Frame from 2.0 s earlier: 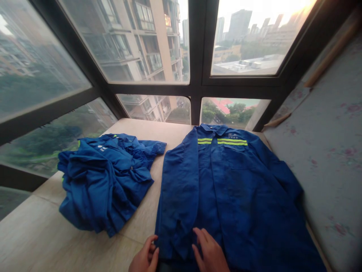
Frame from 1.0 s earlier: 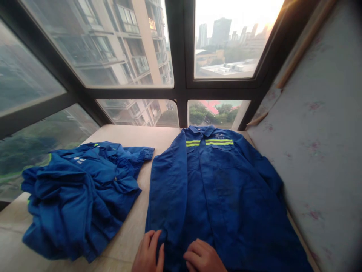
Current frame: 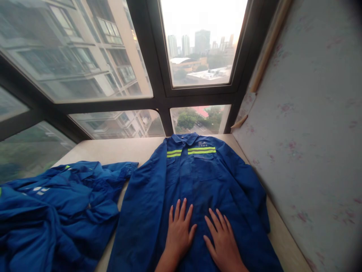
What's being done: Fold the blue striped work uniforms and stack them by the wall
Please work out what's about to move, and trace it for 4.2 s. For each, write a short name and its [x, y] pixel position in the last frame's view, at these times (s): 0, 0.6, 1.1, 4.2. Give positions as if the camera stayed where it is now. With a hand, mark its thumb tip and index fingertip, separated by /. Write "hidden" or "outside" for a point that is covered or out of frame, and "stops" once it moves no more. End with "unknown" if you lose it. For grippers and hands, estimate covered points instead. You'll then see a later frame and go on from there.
blue work jacket with yellow stripes: [191, 196] [191, 196] [188, 203] [189, 196]
left hand: [191, 222]/[193, 205] [207, 262]/[207, 235] [206, 259]/[207, 235] [190, 232]/[189, 232]
right hand: [207, 236]/[203, 217] [262, 201]/[268, 195] [265, 202]/[266, 200] [245, 242]/[247, 246]

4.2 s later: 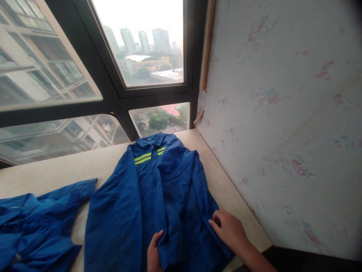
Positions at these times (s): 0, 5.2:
blue work jacket with yellow stripes: [158, 198] [163, 209]
right hand: [213, 220]/[215, 222] [199, 196]/[196, 187]

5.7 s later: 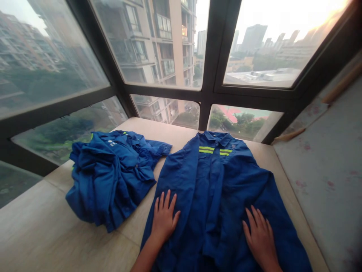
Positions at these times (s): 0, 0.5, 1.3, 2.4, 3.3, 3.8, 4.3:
blue work jacket with yellow stripes: [214, 195] [214, 195] [211, 197] [216, 194] [215, 187] [207, 189] [208, 183]
left hand: [177, 210]/[177, 194] [173, 230]/[171, 220] [219, 258]/[218, 237] [221, 249]/[214, 235] [232, 233]/[227, 220] unknown
right hand: [244, 223]/[245, 209] [215, 247]/[214, 228] [243, 264]/[232, 249] outside/[241, 261] [272, 201]/[265, 197] [273, 165]/[271, 165] [270, 169]/[267, 168]

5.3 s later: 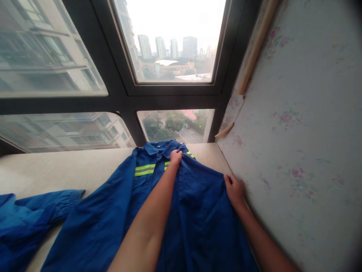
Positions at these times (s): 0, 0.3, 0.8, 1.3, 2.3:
blue work jacket with yellow stripes: [164, 215] [157, 228] [158, 241] [157, 244] [160, 242]
right hand: [225, 174]/[222, 177] [225, 173]/[223, 172] [234, 205]/[235, 197] outside outside/[204, 259]

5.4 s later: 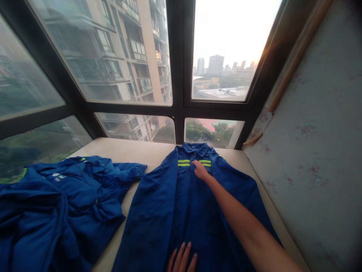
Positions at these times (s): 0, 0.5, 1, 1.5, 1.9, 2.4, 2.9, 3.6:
blue work jacket with yellow stripes: [193, 212] [193, 212] [193, 212] [196, 222] [197, 226] [199, 231] [199, 231] [198, 227]
right hand: [193, 172]/[194, 165] outside/[233, 259] [196, 253]/[195, 231] [211, 240]/[209, 224] [213, 241]/[210, 227] outside/[197, 263] outside/[285, 259] outside

